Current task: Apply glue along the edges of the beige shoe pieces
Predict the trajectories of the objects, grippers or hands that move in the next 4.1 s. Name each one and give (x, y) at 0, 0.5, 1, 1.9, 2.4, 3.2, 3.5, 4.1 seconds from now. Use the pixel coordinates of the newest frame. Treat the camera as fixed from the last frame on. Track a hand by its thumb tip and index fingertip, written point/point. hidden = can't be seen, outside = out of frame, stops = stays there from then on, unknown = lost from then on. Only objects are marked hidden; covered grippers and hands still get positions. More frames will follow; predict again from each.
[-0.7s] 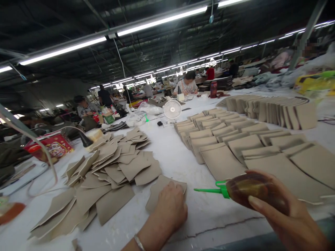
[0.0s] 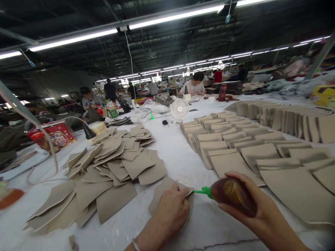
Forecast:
glue bottle with green nozzle: (230, 195) (234, 200) (234, 196) (236, 203) (237, 205) (231, 231) (232, 236) (235, 226)
right hand: (221, 199)/(227, 177) (224, 202)/(228, 180) (228, 199)/(232, 179) (230, 202)/(233, 185) (231, 210)/(233, 190) (230, 227)/(229, 202) (231, 231)/(229, 205) (232, 218)/(234, 198)

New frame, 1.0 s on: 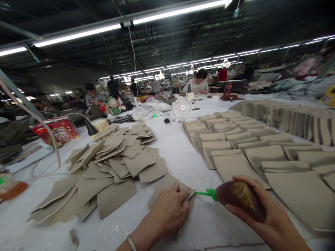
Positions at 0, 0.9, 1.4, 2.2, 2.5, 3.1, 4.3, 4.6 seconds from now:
glue bottle with green nozzle: (237, 199) (239, 206) (240, 208) (233, 235) (233, 239) (237, 230) (240, 211) (240, 213)
left hand: (185, 201)/(193, 199) (184, 202)/(197, 195) (184, 202)/(194, 191) stops
right hand: (231, 201)/(235, 181) (233, 205)/(237, 187) (233, 212)/(236, 192) (232, 231)/(231, 205) (233, 235)/(232, 207) (234, 221)/(237, 200) (235, 210)/(239, 191) (235, 213)/(239, 194)

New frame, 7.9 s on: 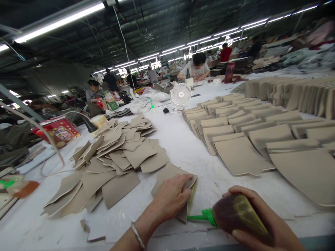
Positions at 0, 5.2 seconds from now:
beige shoe piece: (175, 189) (239, 155)

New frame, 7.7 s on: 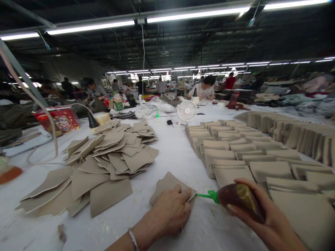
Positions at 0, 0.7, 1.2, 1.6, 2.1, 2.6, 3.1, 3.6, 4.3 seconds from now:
glue bottle with green nozzle: (238, 201) (240, 221) (238, 226) (238, 228) (238, 231) (241, 213) (243, 216) (243, 211) (243, 215)
beige shoe piece: (173, 195) (174, 202) stops
left hand: (186, 201)/(192, 197) (184, 206)/(193, 194) (183, 206)/(192, 192) (182, 208)/(192, 193) stops
right hand: (233, 202)/(237, 185) (233, 220)/(234, 198) (233, 232)/(233, 208) unknown

